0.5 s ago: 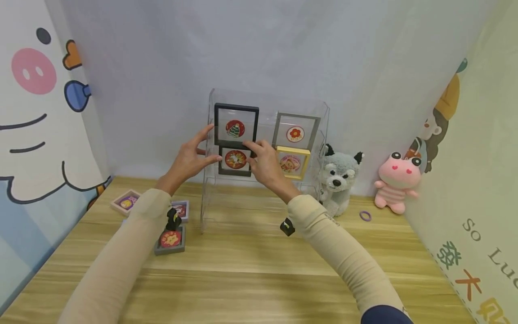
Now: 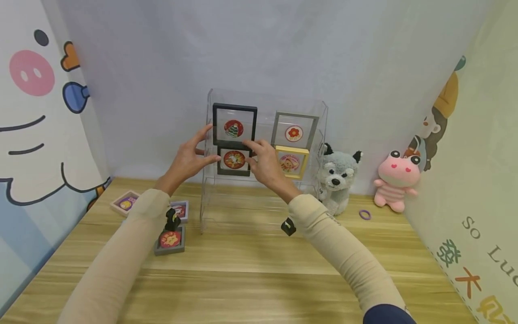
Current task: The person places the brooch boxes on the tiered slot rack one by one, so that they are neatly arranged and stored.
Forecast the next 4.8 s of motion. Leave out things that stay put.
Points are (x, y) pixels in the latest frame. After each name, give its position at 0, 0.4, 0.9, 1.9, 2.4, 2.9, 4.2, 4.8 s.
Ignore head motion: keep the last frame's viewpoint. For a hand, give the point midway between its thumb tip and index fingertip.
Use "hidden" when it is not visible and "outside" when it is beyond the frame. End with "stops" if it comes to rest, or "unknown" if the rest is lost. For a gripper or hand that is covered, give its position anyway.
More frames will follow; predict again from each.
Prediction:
left hand: (216, 142) (216, 142) (216, 142) (214, 141) (192, 168) (182, 205) (180, 203) (175, 198)
right hand: (243, 151) (252, 145) (300, 154) (304, 178) stops

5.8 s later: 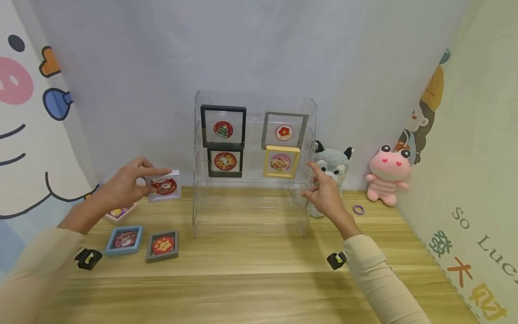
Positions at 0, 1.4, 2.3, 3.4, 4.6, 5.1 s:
lavender brooch box: (165, 186) (231, 187) (228, 193) stops
left hand: (166, 179) (231, 182) (224, 184) (198, 172) (176, 235) (173, 238)

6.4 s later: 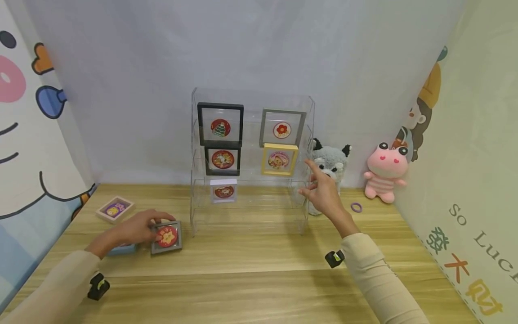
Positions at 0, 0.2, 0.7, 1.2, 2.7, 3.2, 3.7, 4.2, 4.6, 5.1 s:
small gray brooch box: (167, 237) (165, 237) (170, 232) (204, 219) (276, 191) stops
left hand: (171, 227) (170, 226) (174, 222) (205, 208) (273, 184) (274, 185) (269, 178) (209, 161) (164, 181) (136, 220)

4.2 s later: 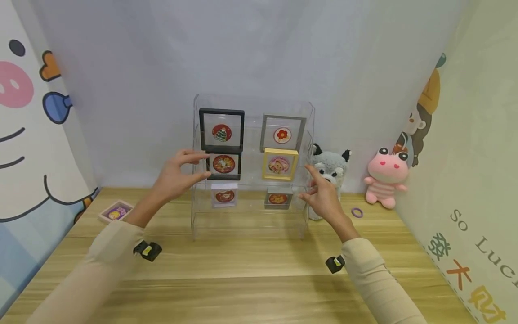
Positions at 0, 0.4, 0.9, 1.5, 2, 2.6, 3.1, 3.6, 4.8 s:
light blue brooch box: (124, 244) (124, 244) (124, 244) (124, 242) (124, 242) (124, 238) (127, 238) (148, 226) (217, 217)
left hand: (210, 165) (165, 185) (137, 223) (131, 234) (131, 235) (130, 231) (132, 229) (152, 217) (218, 211)

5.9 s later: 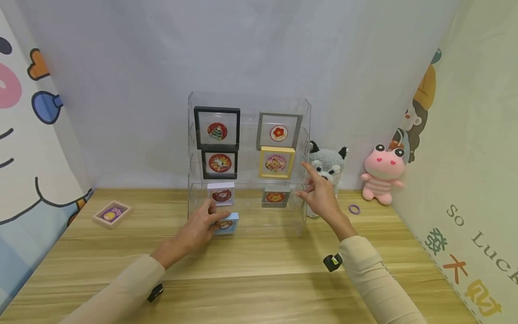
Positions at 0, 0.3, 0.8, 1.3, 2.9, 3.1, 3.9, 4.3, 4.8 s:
pale pink brooch box: (112, 213) (112, 213) (112, 213) hidden (119, 213) (118, 215) (115, 216) (116, 217) (126, 215)
left hand: (225, 216) (222, 216) (216, 211) (156, 184) (127, 211) (127, 211) (123, 213) (120, 211) (130, 208)

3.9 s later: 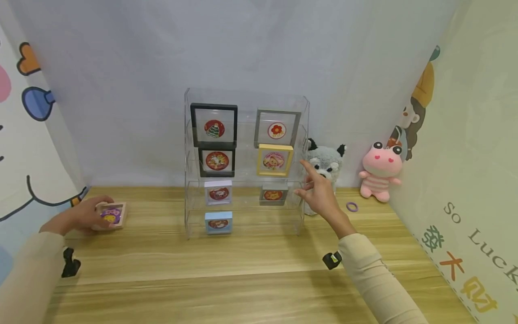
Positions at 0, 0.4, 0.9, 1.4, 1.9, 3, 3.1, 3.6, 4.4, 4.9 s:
pale pink brooch box: (111, 215) (112, 216) (122, 214) (131, 212) (162, 212) (253, 212) (259, 214) (271, 216) stops
left hand: (119, 212) (115, 210) (125, 206) (135, 202) (163, 201) (248, 207) (253, 208) (267, 210) stops

